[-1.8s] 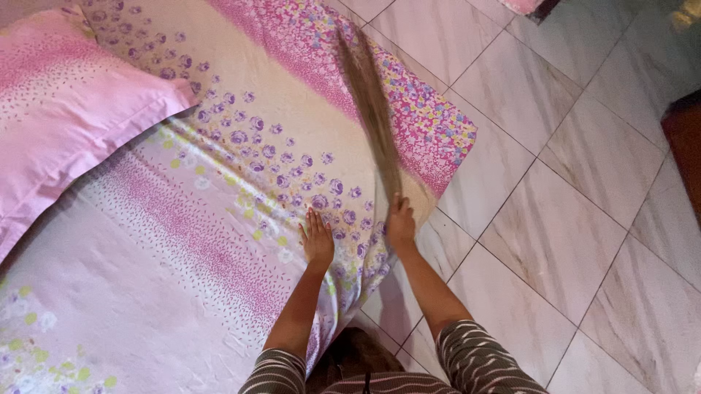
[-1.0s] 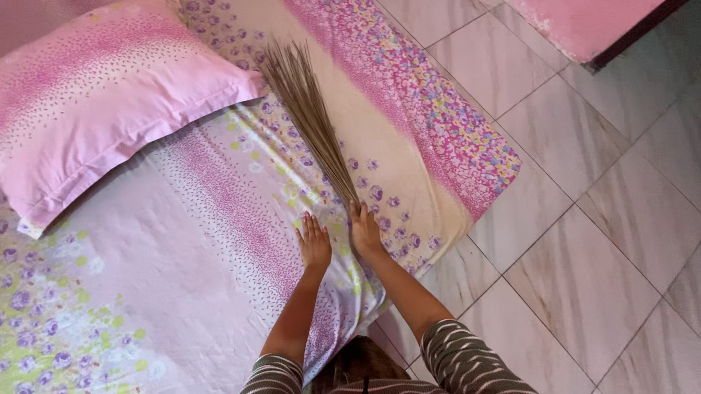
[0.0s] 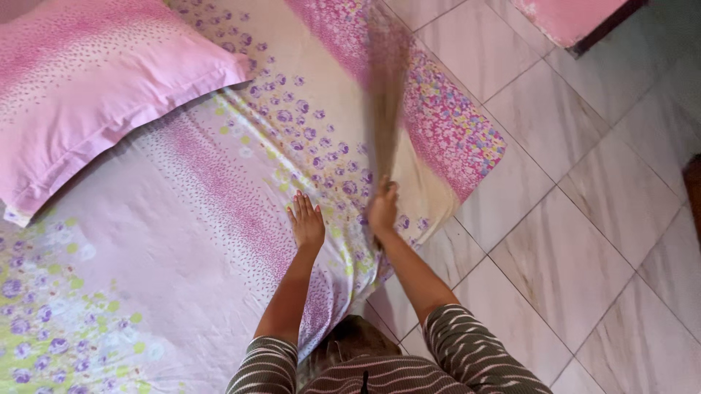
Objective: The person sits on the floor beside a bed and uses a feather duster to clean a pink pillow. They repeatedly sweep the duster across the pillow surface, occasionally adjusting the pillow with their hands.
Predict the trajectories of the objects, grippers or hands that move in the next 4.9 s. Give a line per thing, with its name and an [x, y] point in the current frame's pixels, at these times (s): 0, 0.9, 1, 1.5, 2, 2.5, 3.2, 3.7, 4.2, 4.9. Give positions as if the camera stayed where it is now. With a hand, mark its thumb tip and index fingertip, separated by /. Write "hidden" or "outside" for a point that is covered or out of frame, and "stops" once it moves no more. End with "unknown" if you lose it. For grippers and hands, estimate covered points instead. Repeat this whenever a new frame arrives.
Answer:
brown stick broom: [383, 126] [427, 132] [416, 130] [318, 132] [400, 137] [349, 94] [229, 92] [171, 109] [143, 132] [110, 231]
left hand: [318, 207]/[304, 194] [325, 210]/[311, 196] [328, 207]/[314, 194] [326, 211]/[312, 196] [325, 214]/[312, 199] [307, 187]/[289, 172] [242, 194]/[217, 180] [234, 199]/[205, 192] [223, 204]/[188, 200] [167, 234]/[99, 216]
right hand: [384, 188]/[384, 189] [410, 188]/[419, 185] [394, 199]/[409, 176] [346, 213]/[343, 191] [386, 206]/[398, 182] [350, 183]/[358, 157] [272, 190]/[271, 161] [253, 192]/[249, 162] [245, 195]/[236, 167] [237, 209]/[213, 196]

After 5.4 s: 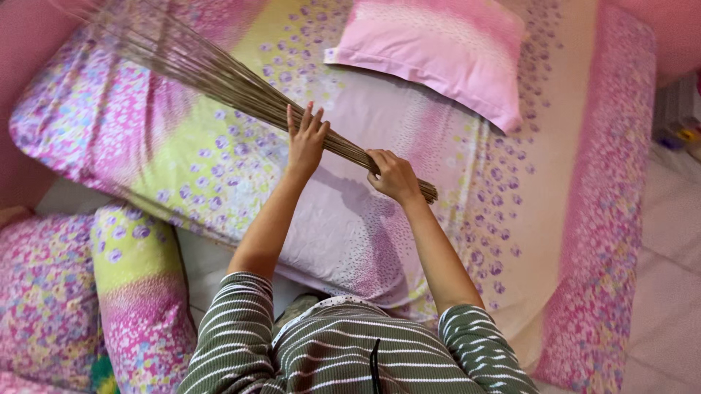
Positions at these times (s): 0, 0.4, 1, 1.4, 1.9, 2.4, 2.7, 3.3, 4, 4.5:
brown stick broom: [268, 107] [237, 135] [221, 171] [202, 195] [170, 241] [130, 301] [114, 323] [82, 352] [102, 347] [110, 348]
left hand: [320, 134]/[326, 123] [300, 144]/[303, 136] [280, 169]/[277, 145] [270, 184]/[263, 159] [233, 217]/[210, 194] [190, 258]/[157, 243] [170, 276]/[138, 265] [143, 281]/[106, 275] [150, 275]/[110, 273] [157, 285]/[116, 283]
right hand: [371, 172]/[369, 152] [352, 162]/[352, 146] [336, 156]/[335, 144] [321, 162]/[319, 149] [288, 175]/[280, 163] [243, 195]/[231, 186] [216, 201]/[198, 190] [156, 241]/[125, 237] [152, 242]/[128, 238] [157, 251]/[136, 249]

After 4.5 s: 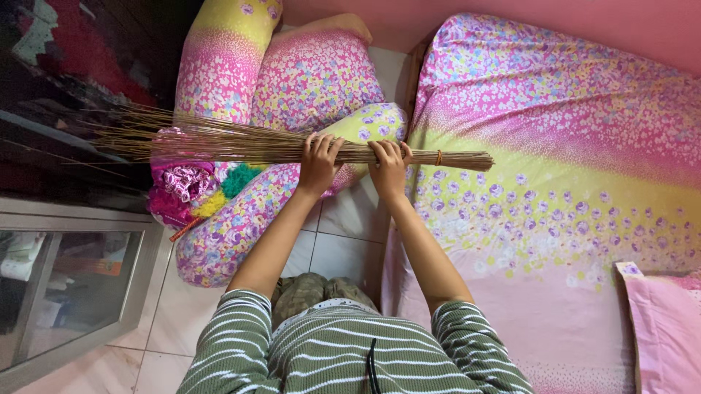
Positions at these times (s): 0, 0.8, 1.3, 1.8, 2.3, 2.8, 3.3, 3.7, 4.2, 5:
brown stick broom: [294, 148] [277, 129] [316, 89] [325, 114] [312, 164] [269, 201] [237, 184] [234, 150] [231, 137] [210, 120]
green and yellow feather duster: [228, 186] [228, 186] [228, 186] [228, 186] [228, 186] [228, 186] [228, 186] [228, 186] [228, 186] [230, 135]
left hand: [342, 164]/[341, 137] [331, 156]/[334, 132] [338, 162]/[331, 132] [334, 166]/[331, 152] [327, 209]/[308, 178] [287, 207]/[277, 187] [257, 215]/[247, 195] [254, 205]/[246, 185] [243, 194]/[243, 177] [225, 178]/[223, 169]
right hand: [371, 157]/[370, 142] [365, 163]/[368, 148] [351, 160]/[362, 153] [338, 160]/[340, 162] [328, 172]/[339, 166] [309, 176]/[321, 153] [293, 164]/[269, 147] [288, 159]/[266, 145] [287, 158]/[273, 147] [287, 159]/[273, 141]

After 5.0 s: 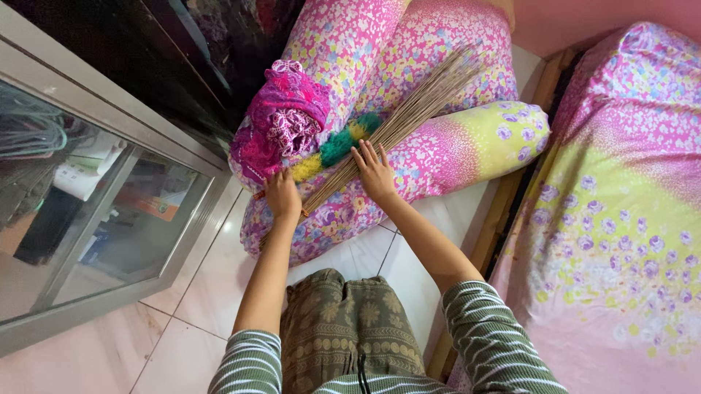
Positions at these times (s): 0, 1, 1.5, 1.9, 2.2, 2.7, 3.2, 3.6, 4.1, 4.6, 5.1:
green and yellow feather duster: [331, 150] [342, 145] [351, 163] [365, 189] [379, 219] [430, 207] [473, 216] [437, 235] [516, 311] [585, 285] [605, 256]
left hand: [288, 179]/[286, 166] [289, 186]/[286, 174] [290, 196]/[289, 180] [304, 205]/[300, 188] [322, 225]/[316, 205] [360, 211]/[351, 189] [392, 223]/[386, 198] [375, 185]/[398, 158] [421, 215]/[435, 187] [464, 216]/[485, 192] [478, 203]/[499, 178]
right hand: [364, 169]/[353, 146] [362, 143]/[360, 115] [370, 150]/[366, 127] [381, 156]/[377, 131] [392, 161]/[387, 133] [391, 181]/[399, 154] [394, 183]/[418, 162] [422, 212]/[433, 186] [503, 256]/[517, 241] [535, 242]/[564, 226] [551, 230]/[574, 213]

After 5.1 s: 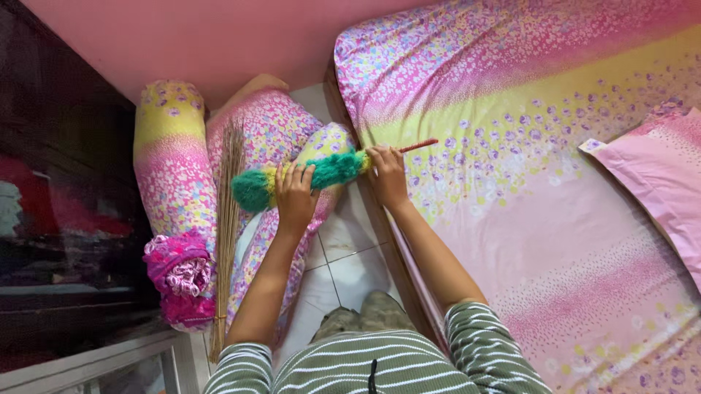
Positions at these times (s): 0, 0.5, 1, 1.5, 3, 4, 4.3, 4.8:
green and yellow feather duster: [329, 171] [336, 167] [347, 168] [348, 175] [395, 198] [398, 188] [399, 182] [405, 183]
left hand: [318, 188]/[311, 165] [322, 183]/[317, 160] [331, 187]/[328, 162] [338, 196]/[332, 170] [380, 219]/[378, 197] [381, 208]/[380, 186] [384, 200]/[384, 179] [388, 201]/[388, 179]
right hand: [371, 167]/[368, 149] [375, 167]/[374, 150] [387, 162]/[384, 148] [388, 165]/[384, 152] [432, 189]/[430, 173] [436, 183]/[434, 166] [436, 182]/[437, 165] [443, 180]/[442, 163]

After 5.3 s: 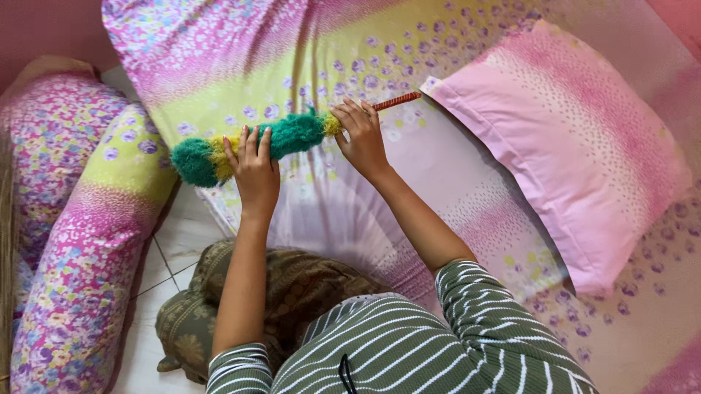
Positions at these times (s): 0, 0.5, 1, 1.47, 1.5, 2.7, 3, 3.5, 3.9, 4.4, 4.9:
green and yellow feather duster: [292, 135] [329, 133] [366, 135] [400, 140] [403, 141] [434, 167] [436, 171] [418, 166] stops
pink dotted pillow: [570, 148] [570, 148] [570, 148] [570, 148] [570, 148] [570, 148] [570, 148] [550, 132] [549, 137] [511, 129] [480, 131]
left hand: [269, 156]/[267, 130] [303, 150]/[307, 123] [338, 147]/[349, 123] [374, 143]/[388, 126] [376, 143]/[391, 126] [445, 166]/[448, 138] [446, 158]/[446, 131] [426, 150]/[422, 122] [401, 141]/[395, 111] [375, 134]/[365, 102] [361, 112]/[375, 71]
right hand: [338, 134]/[333, 111] [375, 142]/[373, 119] [411, 148]/[413, 126] [440, 165]/[446, 144] [443, 166]/[448, 145] [452, 183]/[469, 175] [477, 149]/[499, 132] [484, 131]/[491, 115] [472, 120]/[482, 104] [433, 106]/[439, 89] [390, 125]/[393, 107]

